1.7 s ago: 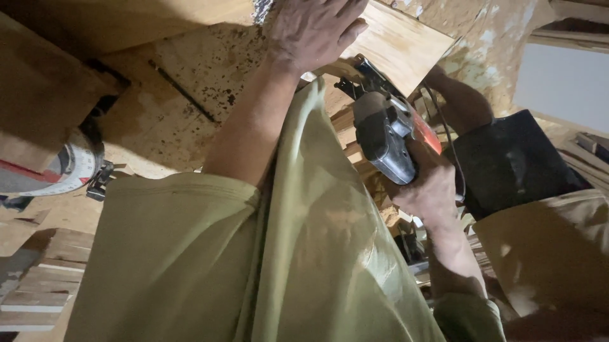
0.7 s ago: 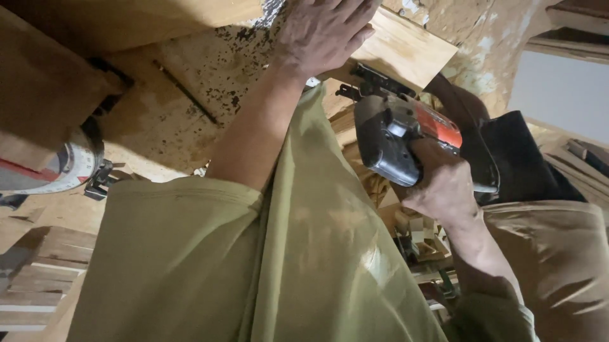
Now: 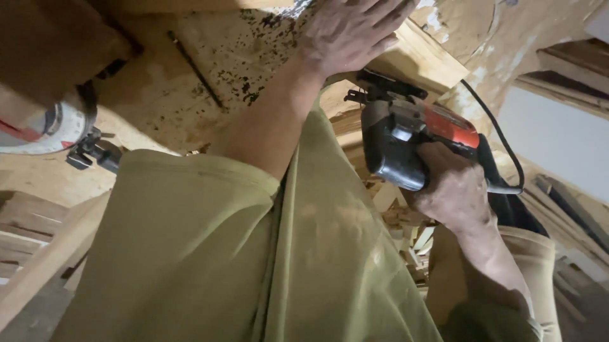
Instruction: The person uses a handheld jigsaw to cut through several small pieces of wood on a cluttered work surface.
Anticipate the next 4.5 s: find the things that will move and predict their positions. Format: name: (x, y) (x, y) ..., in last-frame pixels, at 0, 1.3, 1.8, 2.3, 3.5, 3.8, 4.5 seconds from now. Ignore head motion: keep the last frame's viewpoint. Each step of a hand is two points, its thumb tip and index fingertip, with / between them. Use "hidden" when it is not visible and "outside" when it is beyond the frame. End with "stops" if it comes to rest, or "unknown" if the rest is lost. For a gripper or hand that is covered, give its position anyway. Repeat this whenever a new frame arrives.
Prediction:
red and black jigsaw: (409, 135) (407, 128) (399, 138) (394, 205) (405, 200) (403, 178) (386, 223)
small light wooden board: (395, 49) (390, 48) (391, 47) hidden outside outside outside
small light wooden board: hidden hidden hidden hidden (128, 76) (131, 45) (243, 36)
left hand: (397, 44)/outside (373, 36)/outside (400, 41)/outside unknown
right hand: (420, 175)/(418, 156) (417, 159)/(407, 144) (397, 191)/(395, 151) (379, 229)/(390, 236) (381, 197)/(385, 186) (384, 188)/(385, 179) (382, 226)/(387, 224)

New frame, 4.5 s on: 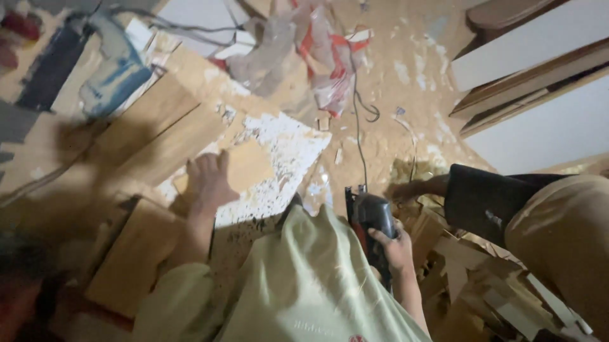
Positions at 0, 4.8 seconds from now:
red and black jigsaw: (373, 226) (336, 178)
small light wooden board: (226, 171) (313, 146)
left hand: (238, 194)/(225, 152) (310, 144)/(304, 127)
right hand: (369, 227)/(378, 228) (349, 194)/(346, 178)

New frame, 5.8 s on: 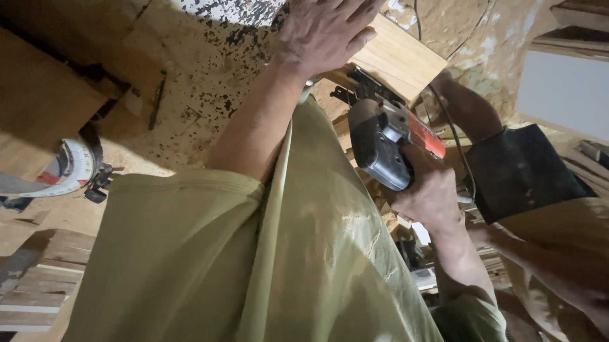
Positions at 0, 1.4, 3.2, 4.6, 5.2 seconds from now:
red and black jigsaw: (388, 138) (394, 124) (386, 188) (379, 220) (382, 200)
small light wooden board: (376, 52) (375, 47) (373, 46) (0, 94) (0, 94)
left hand: (376, 35)/outside (375, 32)/outside (379, 43)/outside (72, 47)/outside (101, 37)/outside
right hand: (378, 177)/(399, 149) (403, 162)/(399, 141) (377, 221)/(393, 213) (388, 227)/(382, 229) (371, 211)/(374, 214)

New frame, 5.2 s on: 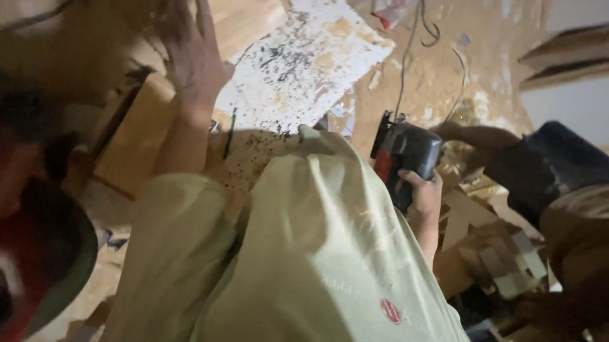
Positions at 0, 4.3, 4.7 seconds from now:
red and black jigsaw: (407, 160) (389, 105) (390, 106)
small light wooden board: (233, 27) hidden (375, 66)
right hand: (401, 173)/(405, 176) (392, 127)/(404, 117) (394, 127)/(405, 115)

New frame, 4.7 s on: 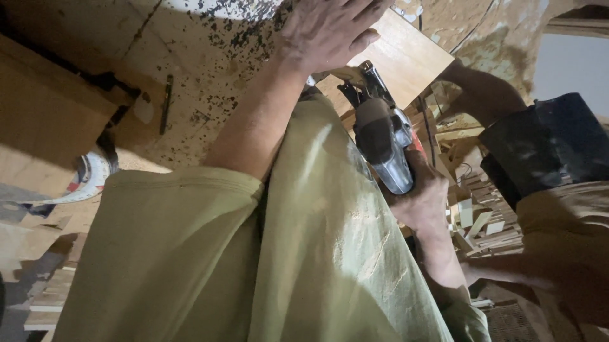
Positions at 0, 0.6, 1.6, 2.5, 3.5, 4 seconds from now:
red and black jigsaw: (383, 138) (394, 138) (396, 138) (405, 137) (409, 128) (405, 123)
small light wooden board: (383, 52) (391, 51) (389, 47) (394, 46) (392, 46) (383, 44)
right hand: (380, 173)/(399, 158) (380, 171)/(401, 151) (402, 174)/(400, 157) (411, 175)/(412, 152) (421, 160)/(418, 141) (420, 159)/(414, 139)

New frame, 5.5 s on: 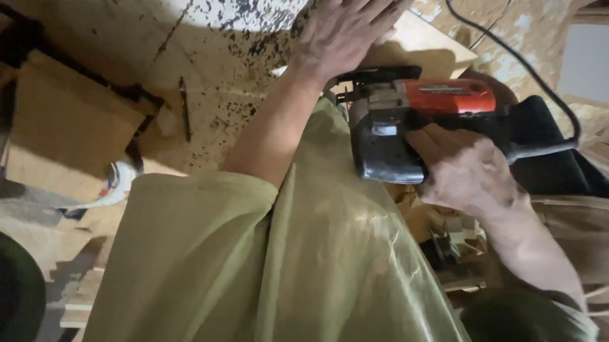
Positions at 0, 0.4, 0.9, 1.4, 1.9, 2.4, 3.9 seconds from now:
red and black jigsaw: (417, 123) (416, 171) (421, 193) (428, 217) (418, 188) (399, 221) (396, 195)
small light wooden board: (398, 48) (403, 55) (412, 58) (427, 85) (278, 210) (72, 200) (67, 183)
small light wooden board: hidden hidden hidden outside outside outside (381, 76)
left hand: (387, 30)/outside (404, 34)/outside (406, 52)/(447, 11) (394, 139)/(415, 77) (217, 257)/(268, 235) (109, 227)/(35, 224) (333, 107)/(385, 45)
right hand: (446, 170)/(455, 189) (428, 211)/(425, 177) (408, 209)/(414, 213) (427, 223)/(425, 223) (425, 197)/(420, 196) (405, 228)/(400, 226) (384, 215)/(393, 203)

